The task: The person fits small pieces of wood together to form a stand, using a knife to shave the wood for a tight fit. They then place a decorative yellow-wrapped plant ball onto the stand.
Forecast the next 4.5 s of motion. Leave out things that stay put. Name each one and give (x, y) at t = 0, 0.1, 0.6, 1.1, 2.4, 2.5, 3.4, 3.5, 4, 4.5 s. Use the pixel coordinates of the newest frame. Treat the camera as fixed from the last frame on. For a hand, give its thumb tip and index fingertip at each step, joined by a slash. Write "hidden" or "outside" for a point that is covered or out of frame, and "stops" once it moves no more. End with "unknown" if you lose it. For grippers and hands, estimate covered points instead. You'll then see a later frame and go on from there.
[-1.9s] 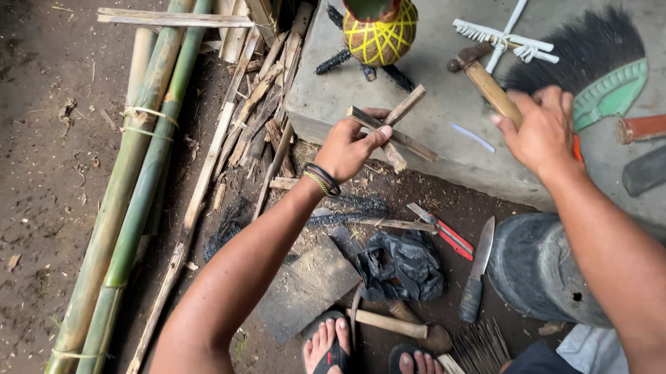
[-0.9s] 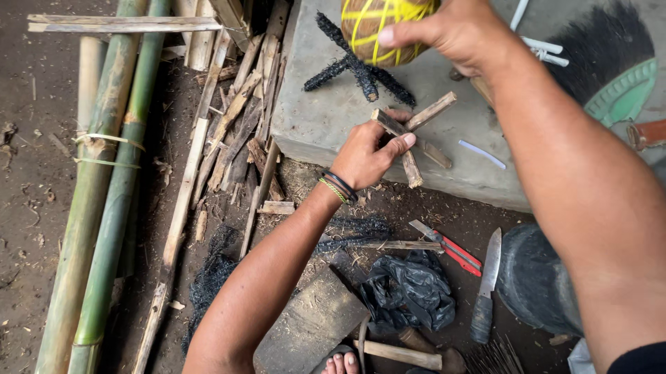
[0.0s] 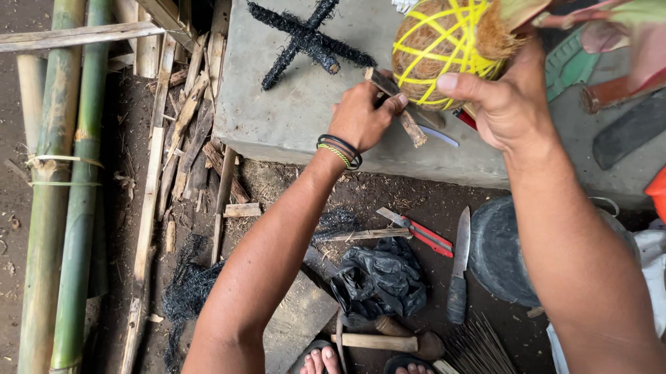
crossed wooden sticks: (402, 105) (403, 112) (419, 129) (404, 108) (424, 148) (425, 150) (420, 148) (419, 150) (421, 148) (423, 145)
yellow-wrapped plant ball: (445, 54) (435, 59) (423, 68) (466, 58) (418, 90) (421, 91) (414, 91) (414, 93) (420, 91) (423, 86)
left hand: (403, 96)/(395, 85) (396, 102)/(391, 91) (381, 126)/(382, 96) (404, 129)/(411, 90) (413, 125)/(412, 93) (411, 127)/(411, 95) (405, 129)/(400, 96) (406, 127)/(401, 92) (386, 93)/(408, 92) (408, 111)/(409, 86)
right hand: (448, 84)/(466, 10) (432, 91)/(445, 27) (420, 102)/(437, 37) (475, 86)/(487, 19) (437, 124)/(460, 56) (443, 125)/(459, 54) (431, 129)/(426, 103) (433, 129)/(426, 104) (427, 125)/(432, 102) (427, 129)/(437, 97)

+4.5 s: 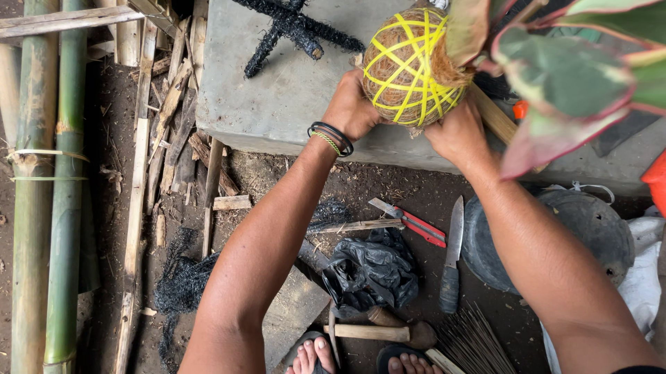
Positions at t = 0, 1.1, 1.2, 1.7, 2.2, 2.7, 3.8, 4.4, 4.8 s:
crossed wooden sticks: (414, 132) (356, 65) (352, 64) (394, 86) (398, 87) (393, 87) (408, 119) (395, 81) (385, 76)
yellow-wrapped plant ball: (414, 69) (410, 77) (406, 71) (465, 56) (474, 53) (477, 55) (397, 70) (476, 50) (519, 51)
left hand: (399, 96)/(399, 70) (398, 117)/(393, 92) (400, 105)/(383, 76) (402, 113)/(399, 53) (420, 92)/(386, 66) (411, 82)/(379, 90) (392, 91)/(385, 78) (414, 74)/(383, 80) (404, 67)/(379, 65)
right hand: (418, 114)/(428, 80) (415, 135)/(466, 29) (398, 128)/(420, 59) (493, 75)/(480, 23) (525, 68)/(478, 30) (532, 64)/(487, 26) (417, 111)/outside (492, 80)/(523, 14) (509, 73)/(578, 18)

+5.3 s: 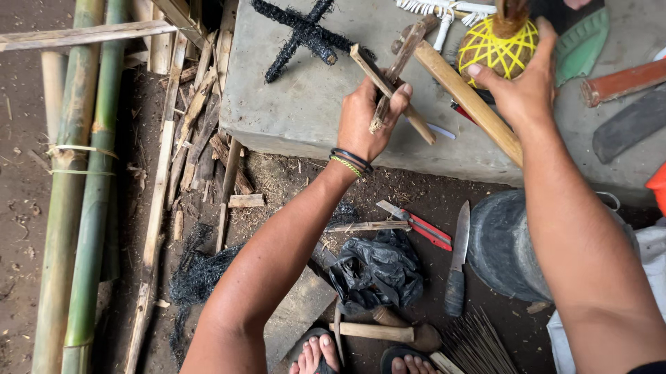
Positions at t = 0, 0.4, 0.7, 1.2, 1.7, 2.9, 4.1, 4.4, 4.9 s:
crossed wooden sticks: (388, 90) (380, 109) (379, 111) (391, 125) (387, 119) (394, 94) (395, 85) (398, 91) (398, 91)
yellow-wrapped plant ball: (499, 50) (482, 33) stops
left hand: (409, 87)/(393, 83) (401, 107)/(390, 104) (402, 114)/(389, 103) (424, 139)/(399, 123) (419, 135)/(384, 100) (390, 99)/(391, 83) (404, 88)/(397, 73) (404, 92)/(399, 76) (405, 96)/(397, 75)
right hand: (475, 75)/(543, 21) (461, 56)/(518, 12) (454, 93)/(483, 63) (415, 154)/(419, 146) (410, 140)/(407, 127) (414, 110)/(413, 96) (416, 106)/(415, 89) stops

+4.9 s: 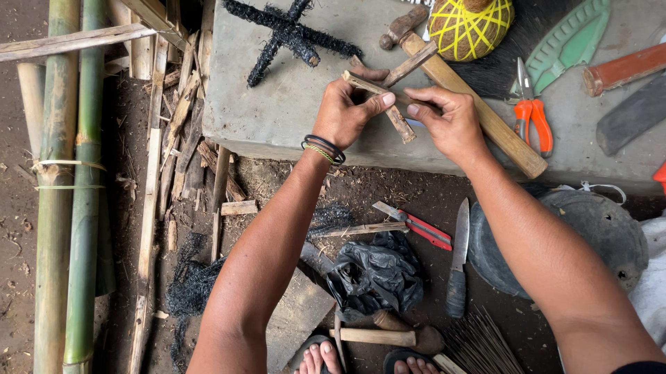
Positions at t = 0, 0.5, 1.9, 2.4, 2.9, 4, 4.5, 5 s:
yellow-wrapped plant ball: (470, 24) (470, 24) (470, 24) (470, 24) (470, 24) (470, 24) (461, 27) (438, 65)
left hand: (393, 99)/(384, 77) (390, 98)/(386, 80) (391, 85)/(384, 80) (378, 91)/(382, 74) (376, 113)/(386, 72) (390, 85)/(384, 85) stops
right hand: (409, 110)/(405, 91) (410, 105)/(405, 94) (407, 109)/(410, 91) (404, 108)/(407, 90) (405, 107)/(408, 90) (483, 44)/(522, 12) (446, 55)/(491, 3) (447, 106)/(492, 10)

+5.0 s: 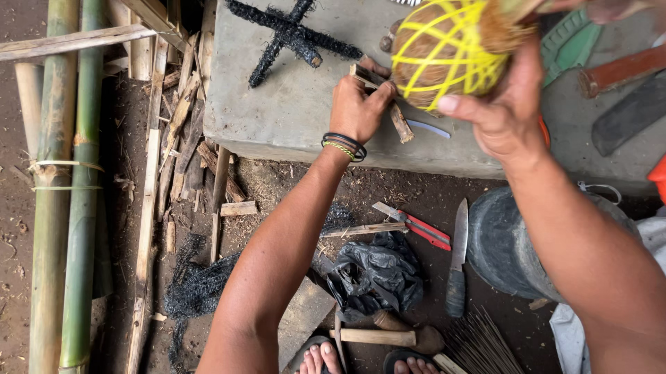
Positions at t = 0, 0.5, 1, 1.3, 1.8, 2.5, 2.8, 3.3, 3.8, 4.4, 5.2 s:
crossed wooden sticks: (387, 91) (390, 94) (396, 91) (396, 107) (361, 85) (390, 94) (389, 91) (390, 91) (386, 98) (375, 128) (396, 139)
yellow-wrapped plant ball: (450, 55) (441, 59) (470, 49) (432, 66) (418, 80) (518, 22) (522, 8) (469, 13) (462, 23) stops
left hand: (392, 84)/(388, 80) (394, 94)/(390, 78) (386, 107)/(395, 73) (389, 104)/(388, 76) (393, 105)/(389, 85) (383, 107)/(391, 79) (382, 106)/(388, 78) (382, 109)/(390, 77) (379, 118)/(383, 85) (372, 154)/(373, 111) (366, 122)/(389, 116)
right hand: (451, 100)/(496, 5) (436, 104)/(480, 15) (469, 90)/(519, 5) (427, 110)/(467, 32) (411, 130)/(450, 55) (504, 50)/outside (497, 29)/outside (461, 47)/outside (411, 116)/(405, 93) (403, 146)/(407, 129) (445, 152)/(453, 120)

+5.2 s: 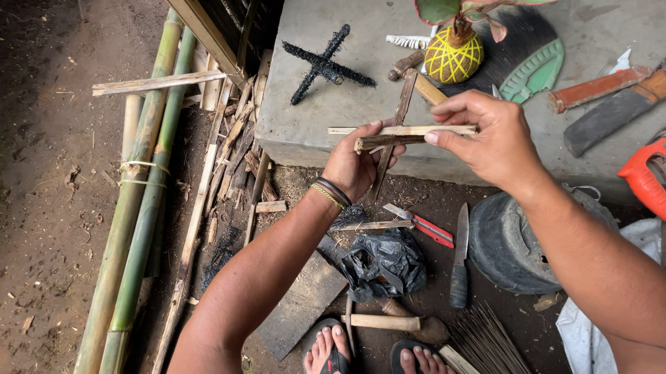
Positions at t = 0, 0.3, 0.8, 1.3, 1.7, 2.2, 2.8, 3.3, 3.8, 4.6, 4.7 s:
crossed wooden sticks: (395, 134) (392, 127) (399, 124) (408, 132) (402, 127) (414, 134) (408, 156) (407, 157) (398, 103) stops
left hand: (374, 123)/(394, 123) (369, 118)/(389, 115) (378, 123)/(390, 119) (380, 134)/(340, 118) (395, 150)/(389, 135) (391, 160)/(396, 140) (388, 180)/(388, 158) (392, 181)/(387, 165) (386, 120)/(382, 106) (385, 119)/(379, 110) (385, 118)/(373, 106)
right hand: (430, 138)/(434, 114) (437, 133)/(476, 84) (389, 165)/(412, 126) (406, 167)/(410, 126) (404, 161)/(408, 131) (410, 157)/(414, 131) (414, 170)/(406, 143) (407, 174)/(402, 147) (397, 123)/(393, 115) (401, 126)/(395, 104) (402, 125)/(396, 106)

